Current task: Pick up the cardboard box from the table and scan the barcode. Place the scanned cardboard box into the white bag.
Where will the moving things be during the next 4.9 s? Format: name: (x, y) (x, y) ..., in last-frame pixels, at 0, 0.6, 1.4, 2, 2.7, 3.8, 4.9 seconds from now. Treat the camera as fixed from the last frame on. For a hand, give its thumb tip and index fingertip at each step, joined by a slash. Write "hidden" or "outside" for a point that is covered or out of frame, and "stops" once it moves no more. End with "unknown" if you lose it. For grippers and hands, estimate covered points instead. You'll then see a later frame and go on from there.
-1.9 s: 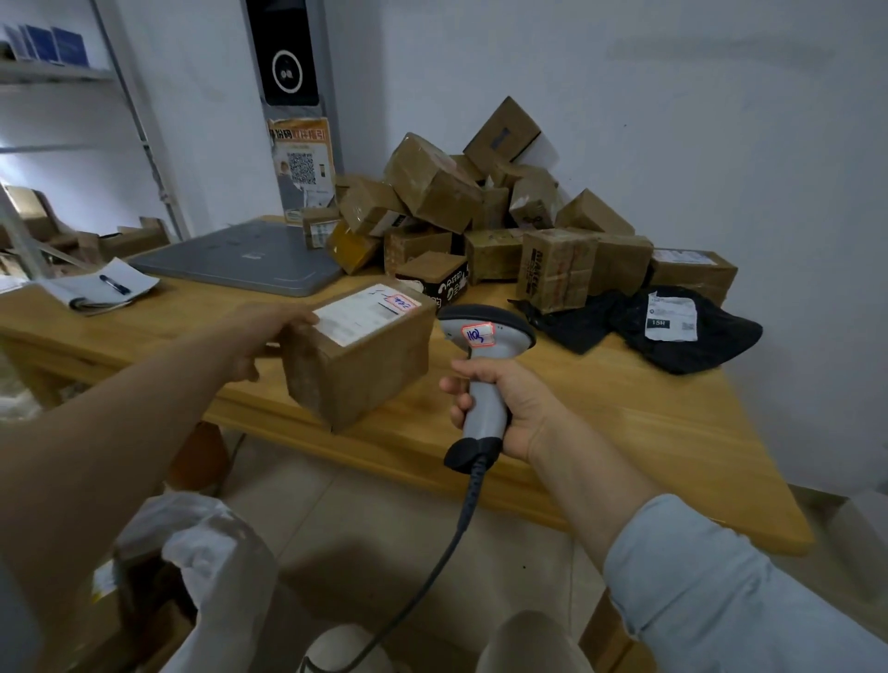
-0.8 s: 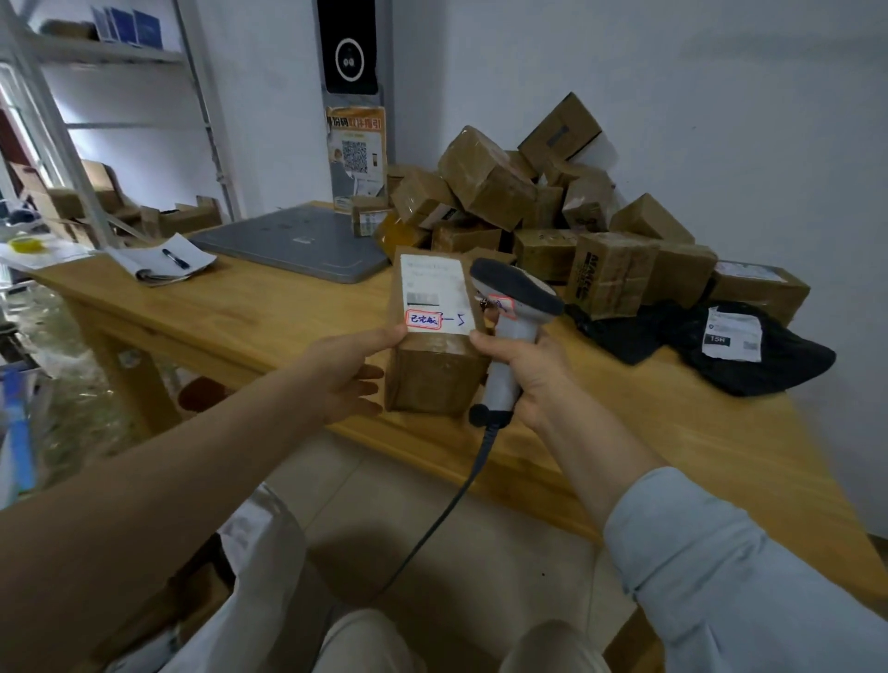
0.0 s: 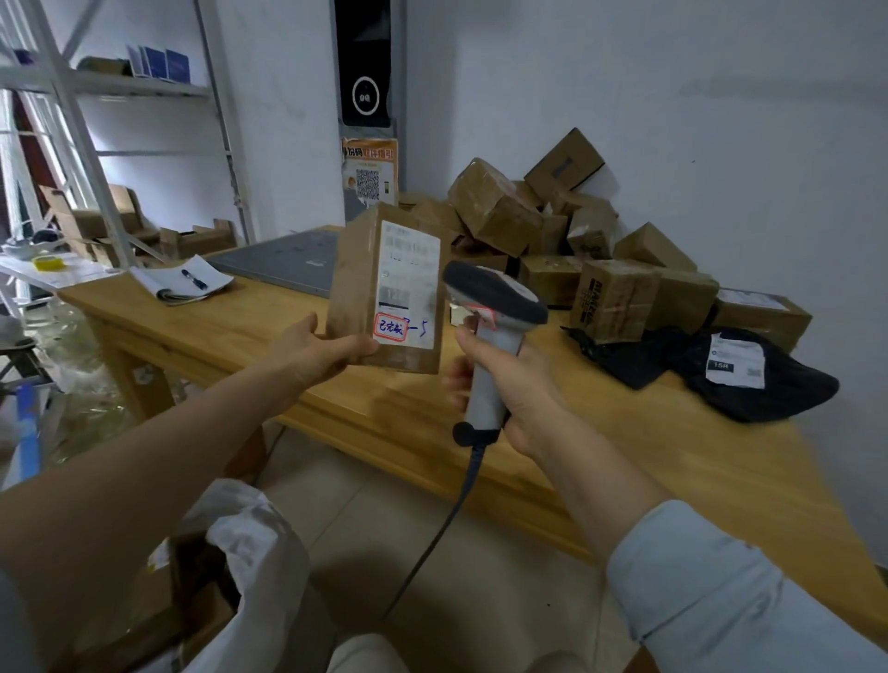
gray handheld barcode scanner: (493, 347) (475, 331) (445, 327) (245, 487) (200, 531) (379, 388) (567, 344)
long brown box with white label and red-edged sticker: (388, 289) (351, 287) (317, 294) (10, 554) outside (142, 588) (142, 588)
small brown box with black printed sides: (486, 302) (486, 302) (486, 302) (486, 302) (486, 302) (486, 302) (488, 321)
left hand: (385, 347)/(320, 317) (352, 338)/(287, 300) (325, 343)/(254, 311) (50, 536)/(15, 526) (38, 535)/(14, 555) (320, 378)/(291, 347) (490, 319)/(456, 289)
right hand: (451, 332)/(459, 341) (427, 334)/(442, 336) (392, 326)/(408, 329) (191, 510)/(203, 509) (155, 558)/(165, 558) (338, 374)/(338, 381) (538, 332)/(539, 334)

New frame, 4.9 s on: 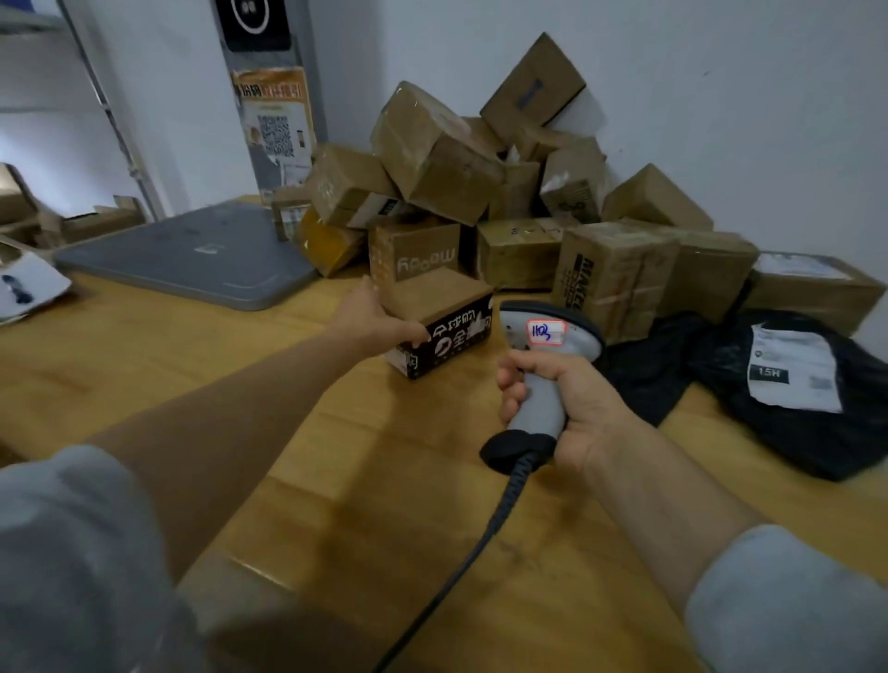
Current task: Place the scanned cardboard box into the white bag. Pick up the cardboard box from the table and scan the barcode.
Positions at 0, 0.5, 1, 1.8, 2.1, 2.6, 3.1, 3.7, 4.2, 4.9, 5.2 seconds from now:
gray handheld barcode scanner: (544, 375) (516, 436) (428, 447) (407, 530) (421, 534) (282, 580) (232, 591) outside outside outside outside
small brown box with black printed sides: (436, 321) (391, 428) (332, 426) (305, 439) (248, 418) (204, 357) (187, 353) outside outside outside outside
left hand: (427, 330)/(377, 284) (295, 399)/(279, 372) (306, 413)/(266, 435) (331, 475)/(252, 425) (167, 450)/(137, 424) (108, 461)/(50, 381) (81, 459)/(20, 379) outside outside outside outside
right hand: (496, 358)/(499, 360) (451, 425)/(460, 433) (343, 445)/(362, 418) (322, 509)/(336, 512) (345, 490)/(358, 505) (169, 586)/(211, 608) (103, 599)/(161, 611) outside outside outside outside

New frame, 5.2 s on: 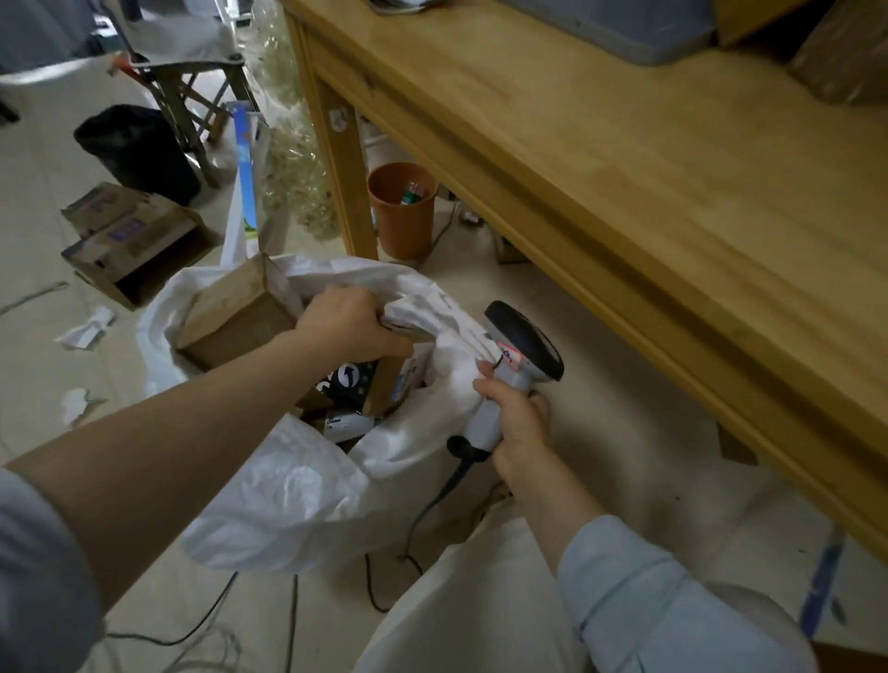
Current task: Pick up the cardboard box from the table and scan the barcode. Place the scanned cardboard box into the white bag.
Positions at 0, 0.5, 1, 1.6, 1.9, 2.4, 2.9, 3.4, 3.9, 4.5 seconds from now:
gray handheld barcode scanner: (505, 377) (523, 354) (513, 381) (466, 411) (490, 387) (477, 304) (427, 198) (430, 280) (418, 179) (473, 276)
small brown box with black printed sides: (372, 375) (394, 369) stops
large white woven sack: (322, 423) (336, 420) (328, 429) (290, 441) (305, 427) (305, 409) (283, 404) (269, 393) (249, 369) (264, 396)
left hand: (416, 344)/(388, 327) (376, 298)/(361, 322) (205, 367)/(170, 357) (51, 427)/(47, 426) (133, 256)/(97, 261) (126, 311)/(114, 302) (94, 258)/(77, 258) (122, 325)/(86, 336) (58, 206)/(46, 223) (44, 318)/(32, 320)
right hand: (467, 385)/(480, 375) (480, 366)/(488, 341) (468, 391)/(494, 382) (424, 428)/(446, 409) (443, 408)/(464, 385) (432, 314)/(451, 305) (400, 216)/(421, 189) (387, 287)/(426, 260) (382, 193)/(408, 169) (429, 286)/(472, 264)

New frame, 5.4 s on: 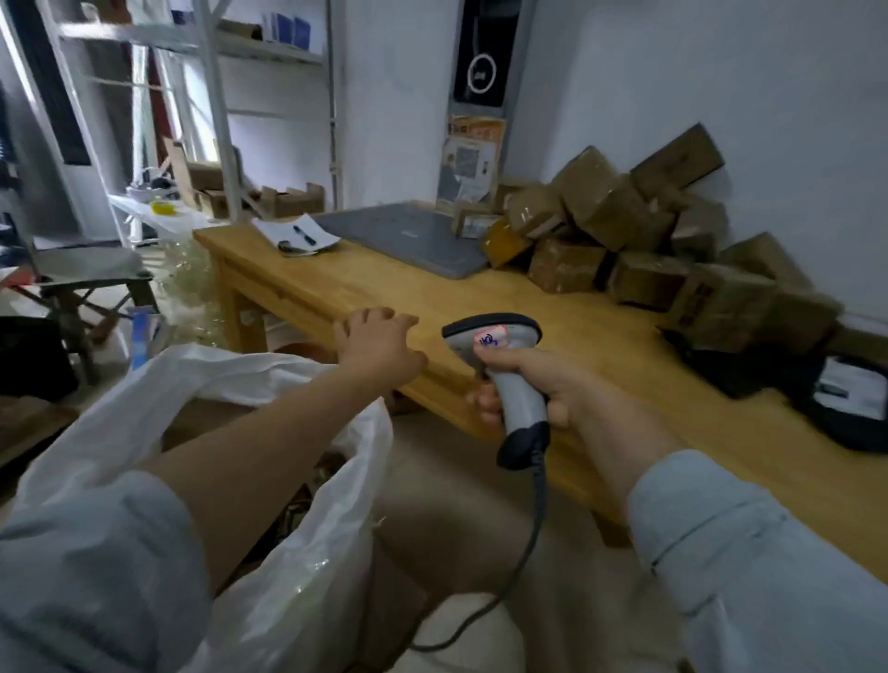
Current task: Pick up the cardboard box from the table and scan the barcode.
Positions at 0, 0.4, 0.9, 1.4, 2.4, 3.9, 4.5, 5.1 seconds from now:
gray handheld barcode scanner: (508, 377) (795, 331) (863, 343) (834, 344) (730, 376) (679, 373) (624, 335) (639, 326)
taped brown box marked 4-3-11: (719, 308) (755, 299) (787, 291) (760, 296) (683, 354) (588, 339) (582, 328) (602, 281)
left hand: (420, 351)/(416, 310) (635, 326)/(624, 288) (764, 299)/(736, 267) (741, 289)/(695, 243) (629, 325)/(608, 310) (512, 322)/(528, 293) (537, 313)/(520, 323) (545, 324)/(486, 298)
right hand: (468, 350)/(474, 379) (753, 300)/(742, 315) (823, 326)/(819, 324) (799, 328)/(794, 327) (692, 364)/(696, 360) (645, 357)/(650, 357) (589, 323)/(595, 321) (604, 309)/(612, 308)

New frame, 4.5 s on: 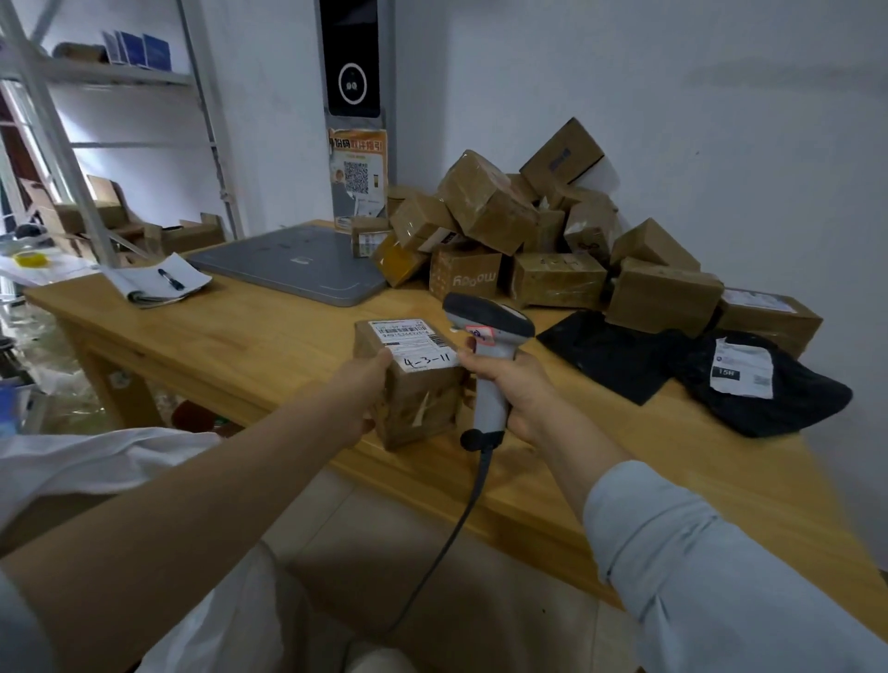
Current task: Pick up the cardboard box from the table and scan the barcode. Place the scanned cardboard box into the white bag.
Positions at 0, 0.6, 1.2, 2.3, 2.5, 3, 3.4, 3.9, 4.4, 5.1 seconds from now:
gray handheld barcode scanner: (493, 361) (493, 356) (469, 359) (460, 356) (459, 354) (387, 396) (262, 488) (397, 427) (673, 377) (780, 405)
taped brown box marked 4-3-11: (409, 379) (400, 328) (330, 299) (316, 294) (312, 295) (206, 314) (7, 564) hidden hidden hidden
left hand: (393, 351)/(385, 361) (387, 370)/(339, 339) (336, 345)/(312, 306) (322, 340)/(301, 305) (317, 344)/(296, 306) (199, 346)/(178, 333) (49, 555)/(1, 518) (297, 421)/(256, 388) (554, 373)/(525, 342) (636, 393)/(621, 375)
right hand: (451, 355)/(462, 349) (452, 343)/(463, 338) (418, 349)/(443, 366) (405, 342)/(430, 360) (401, 338)/(427, 357) (325, 388)/(355, 399) (199, 501)/(221, 503) (348, 426)/(364, 430) (629, 362)/(643, 365) (732, 392)/(746, 397)

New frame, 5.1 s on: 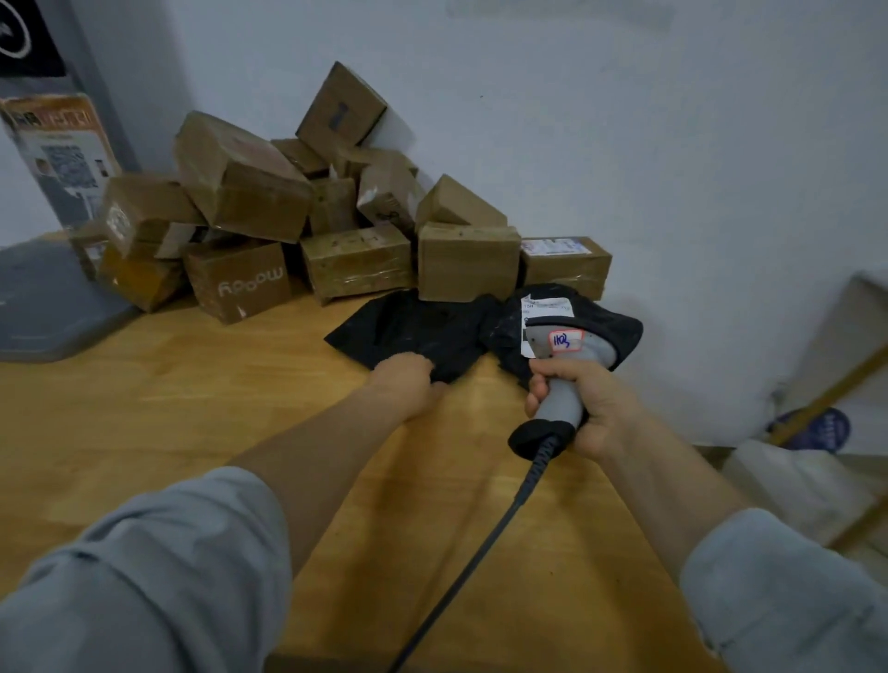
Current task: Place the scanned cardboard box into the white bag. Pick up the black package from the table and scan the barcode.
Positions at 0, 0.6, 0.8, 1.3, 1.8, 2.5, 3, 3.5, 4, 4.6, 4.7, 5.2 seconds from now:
gray handheld barcode scanner: (566, 375) (491, 401) (446, 410) (237, 483) (255, 513) (343, 496) (285, 508) (199, 549) (123, 521) (96, 527) (89, 528) (31, 536)
flat black plastic mailer with white label: (413, 333) (314, 353) (174, 362) outside outside (169, 495) (145, 501) (74, 470) outside outside outside outside
left hand: (443, 385)/(430, 365) (276, 299)/(276, 292) (118, 279)/(127, 269) outside (18, 237)/(4, 260) (157, 411)/(147, 378) (126, 478)/(84, 451) (14, 398)/(13, 374) outside outside outside outside
right hand: (520, 370)/(534, 373) (438, 401)/(453, 401) (387, 413)/(399, 414) (149, 488)/(171, 484) (170, 518)/(186, 510) (282, 493)/(291, 496) (215, 518)/(231, 509) (113, 568)/(128, 557) (26, 548)/(50, 564) outside/(15, 578) outside/(9, 581) outside

